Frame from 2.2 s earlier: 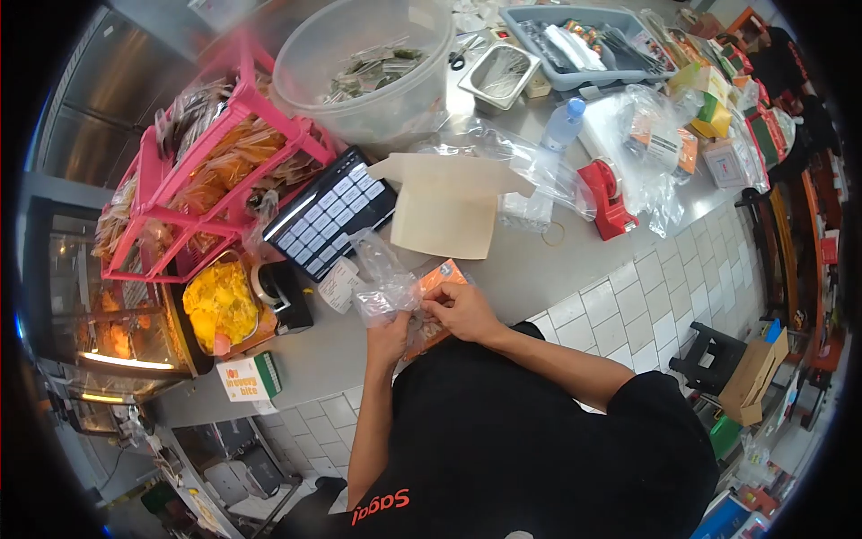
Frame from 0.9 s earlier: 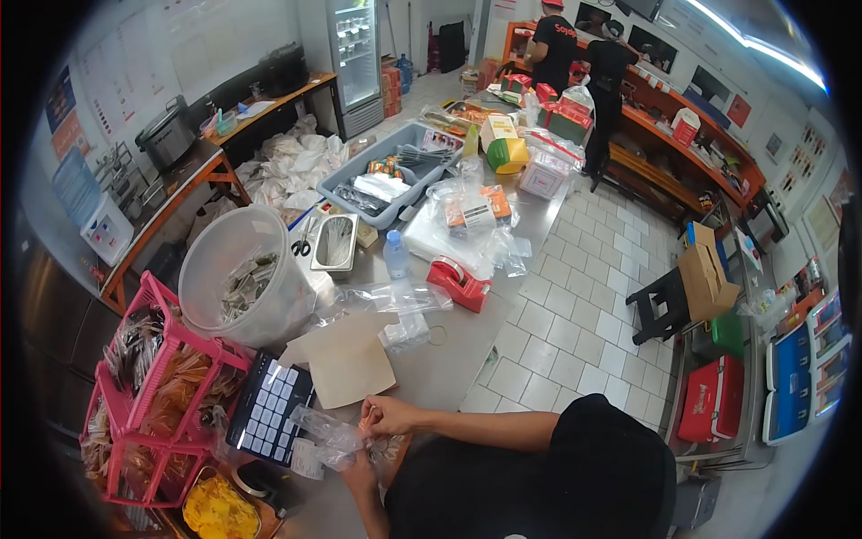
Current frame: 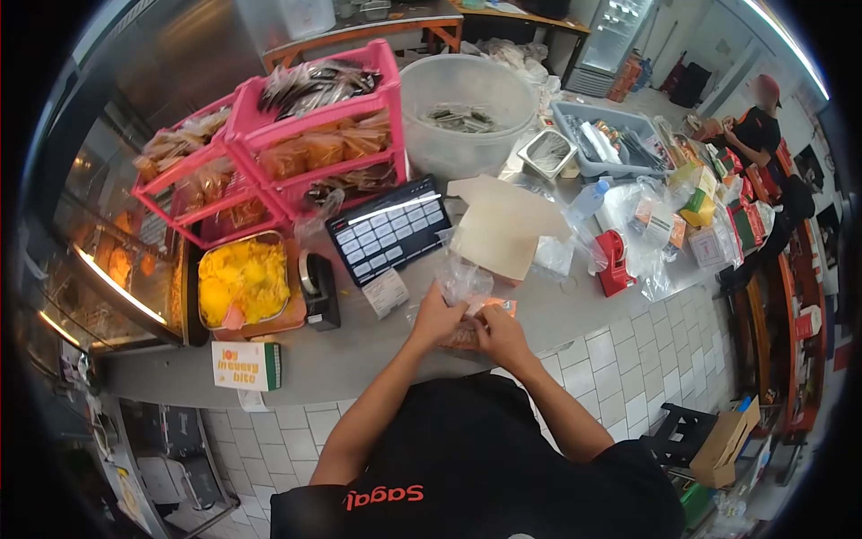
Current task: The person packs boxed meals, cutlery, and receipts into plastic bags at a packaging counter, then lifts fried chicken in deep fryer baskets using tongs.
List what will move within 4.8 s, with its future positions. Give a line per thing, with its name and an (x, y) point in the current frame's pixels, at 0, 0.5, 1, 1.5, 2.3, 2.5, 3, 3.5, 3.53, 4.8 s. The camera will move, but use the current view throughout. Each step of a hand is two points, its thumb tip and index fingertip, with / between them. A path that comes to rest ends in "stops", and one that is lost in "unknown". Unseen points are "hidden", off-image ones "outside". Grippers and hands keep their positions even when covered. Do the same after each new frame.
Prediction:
white printed receipt: (385, 292) (385, 289) (493, 357) (586, 342) (625, 339) (620, 348) (529, 369) (473, 343) (474, 343) (488, 341)
left hand: (465, 301)/(457, 287) (377, 294)/(359, 293) (478, 378)/(498, 344) (608, 336)/(612, 333) (637, 299)/(636, 301) (629, 296)/(628, 302) (481, 345)/(482, 346) (420, 323)/(419, 326) (421, 324)/(419, 328) (502, 353)/(505, 348)
right hand: (473, 325)/(482, 321) (456, 340)/(472, 329) (521, 334)/(518, 312) (645, 280)/(641, 285) (660, 359)/(659, 365) (654, 365)/(657, 371) (587, 366)/(586, 366) (517, 329)/(517, 338) (517, 327)/(517, 335) (628, 297)/(624, 302)

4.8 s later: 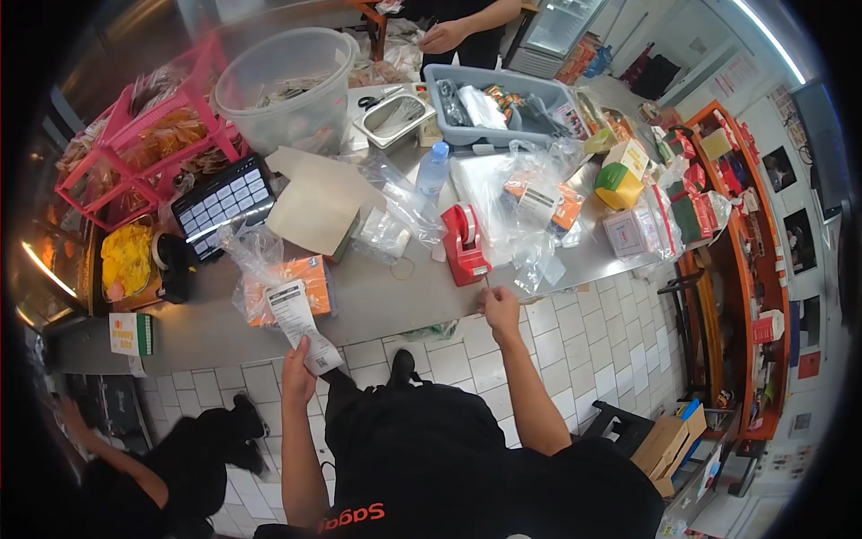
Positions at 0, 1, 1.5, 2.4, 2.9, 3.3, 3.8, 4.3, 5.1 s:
orange meal box in clear plastic bag: (288, 290) (301, 291) (316, 374) (298, 358) (299, 356) (296, 346) (352, 287) (308, 300) (315, 297)
white printed receipt: (300, 323) (315, 326) (277, 379) (252, 367) (252, 366) (249, 359) (314, 312) stops
white printed receipt: (136, 365) (136, 365) (136, 365) (136, 365) (136, 365) (136, 365) (136, 365) (136, 365) (154, 357)
left hand: (302, 338)/(312, 333) (285, 269)/(281, 264) (261, 329)/(270, 333) (249, 307)/(257, 318) (256, 308)/(261, 316) (252, 302)/(256, 310) (129, 285)/(124, 277) (126, 325)/(110, 321) (154, 362)/(147, 358)
right hand: (480, 287)/(478, 293) (319, 372)/(324, 381) (333, 359)/(330, 355) (302, 336)/(287, 336) (300, 338)/(285, 336) (290, 336)/(285, 332) (327, 297)/(355, 284) (219, 313)/(224, 299) (148, 358)/(135, 311)

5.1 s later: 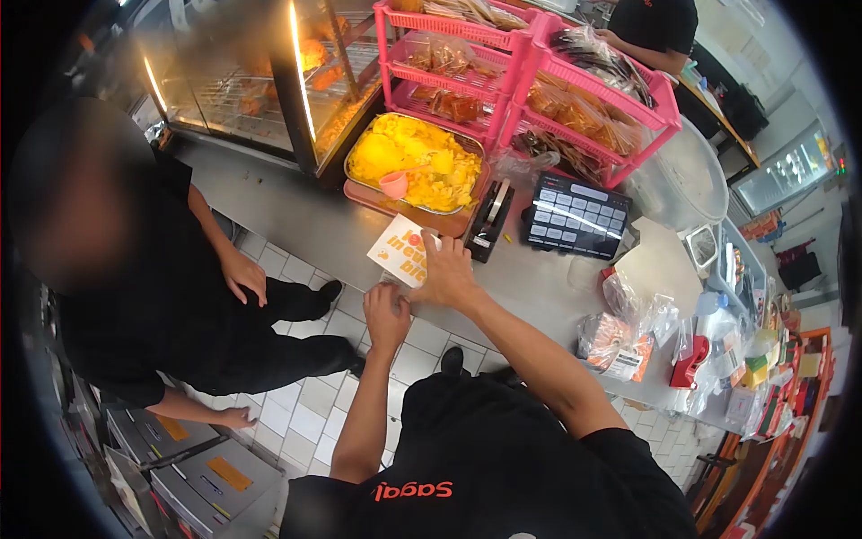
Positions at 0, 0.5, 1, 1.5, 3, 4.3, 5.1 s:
white 'joy in every bite' meal box: (405, 252) (518, 301) (521, 302) (529, 303) stops
white printed receipt: (393, 284) (409, 263) (406, 264) (409, 270) (540, 260) stops
clear plastic bag: hidden hidden hidden hidden (746, 325) (589, 360) (550, 407)
left hand: (401, 295)/(392, 284) (400, 288)/(388, 269) (405, 284)/(389, 263) (416, 287)/(396, 263) (639, 317)/(638, 298) (555, 319)/(554, 298) (552, 396)/(552, 393)
right hand: (417, 295)/(431, 235) (528, 343)/(533, 292) (532, 342)/(541, 292) (541, 343)/(549, 306) (757, 322)/(749, 329) (658, 391)/(654, 397) (603, 391)/(602, 390)

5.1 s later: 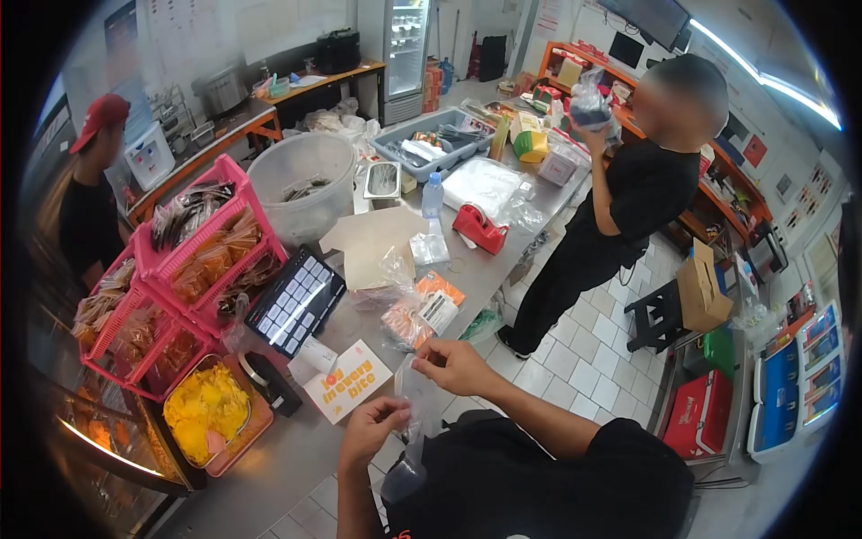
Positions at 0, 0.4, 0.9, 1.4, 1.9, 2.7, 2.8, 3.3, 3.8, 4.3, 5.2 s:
clear plastic bag: (415, 418) (441, 418) (489, 440) (492, 424) (499, 434) (413, 426) (394, 428) (321, 419) (321, 398) (365, 397) (288, 478)
left hand: (406, 413)/(408, 409) (437, 415)/(435, 416) (483, 445)/(473, 454) (447, 451)/(444, 443) (462, 445)/(462, 451) (352, 455)/(346, 459) (312, 465)/(308, 472) (249, 453)/(227, 446) (281, 412)/(267, 414) (286, 431)/(279, 412) (261, 503)/(233, 483)
right hand: (417, 367)/(419, 365) (448, 423)/(453, 403) (502, 436)/(505, 432) (531, 403)/(534, 394) (516, 421)/(518, 419) (476, 395)/(484, 394) (478, 382)/(487, 383) (400, 378)/(419, 373) (364, 368)/(360, 354) (408, 341)/(391, 339) (356, 396)/(322, 370)

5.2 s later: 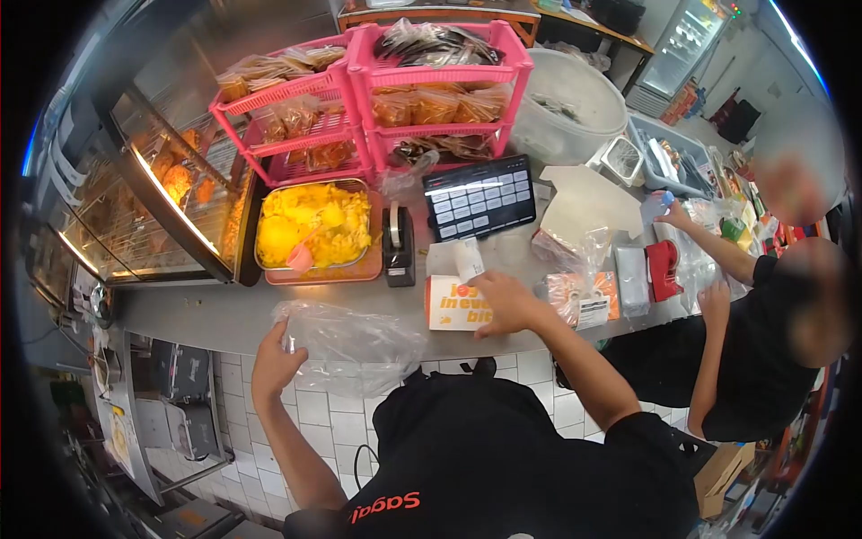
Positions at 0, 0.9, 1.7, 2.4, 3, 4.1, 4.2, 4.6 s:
white 'joy in every bite' meal box: (461, 303) (483, 326) (479, 301) (383, 316) (438, 324) (458, 324) (463, 314) (463, 316)
clear plastic bag: (350, 348) (376, 338) (373, 329) (373, 352) (341, 312) (533, 271) (546, 260) (539, 253)
left hand: (303, 352)/(290, 314) (336, 331)/(337, 294) (337, 318)/(337, 282) (331, 314)/(347, 281) (298, 313)/(314, 276) (517, 256)/(450, 221) (535, 241)/(472, 206) (512, 208)/(454, 178)
right hand: (479, 328)/(469, 281) (452, 300)/(470, 265) (456, 328)/(473, 267) (364, 356)/(377, 276) (458, 336)/(442, 295) (619, 160)/(622, 155) (614, 164)/(616, 160) (660, 154)/(663, 152)

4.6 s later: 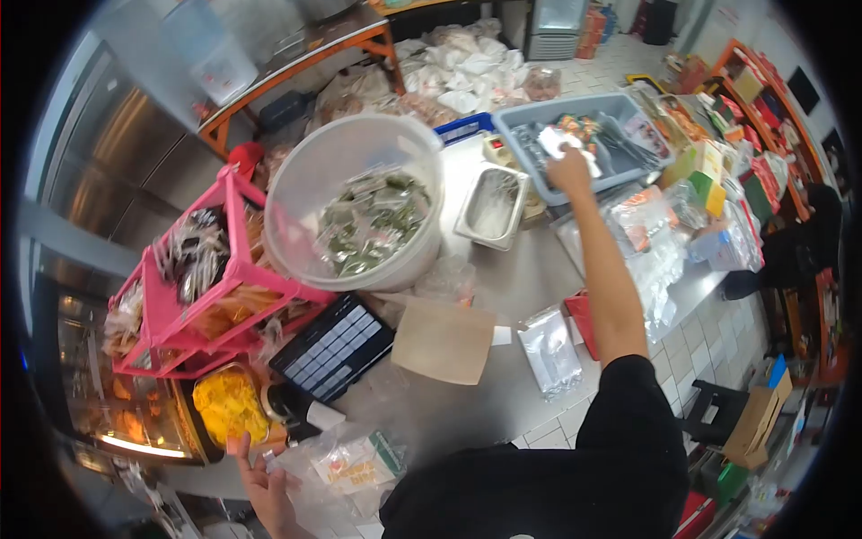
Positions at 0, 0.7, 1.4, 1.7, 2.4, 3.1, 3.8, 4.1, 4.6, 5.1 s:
clear plastic bag: (343, 469) (318, 486) (337, 473) (351, 461) (342, 465) (360, 467) hidden hidden hidden hidden
bundle of black plastic cutlery in clear wrap: (535, 148) hidden hidden hidden hidden (540, 153) (585, 108) (611, 300) (577, 432) (539, 477)
left hand: (280, 469)/(243, 436) outside/(246, 500) (355, 443)/(315, 429) (366, 424)/(329, 410) (354, 445)/(351, 437) (379, 449)/(356, 439) (490, 366)/(446, 338) (597, 333)/(571, 297) (573, 431)/(563, 407) (524, 463)/(522, 444)
right hand: (551, 161)/(558, 152) (571, 165)/(582, 161) (519, 185)/(526, 175) (530, 238)/(539, 223) (445, 392)/(457, 377) (538, 154)/(536, 148) (577, 125)/(591, 95) (642, 326)/(645, 272) (599, 429)/(597, 413) (574, 462)/(572, 468)

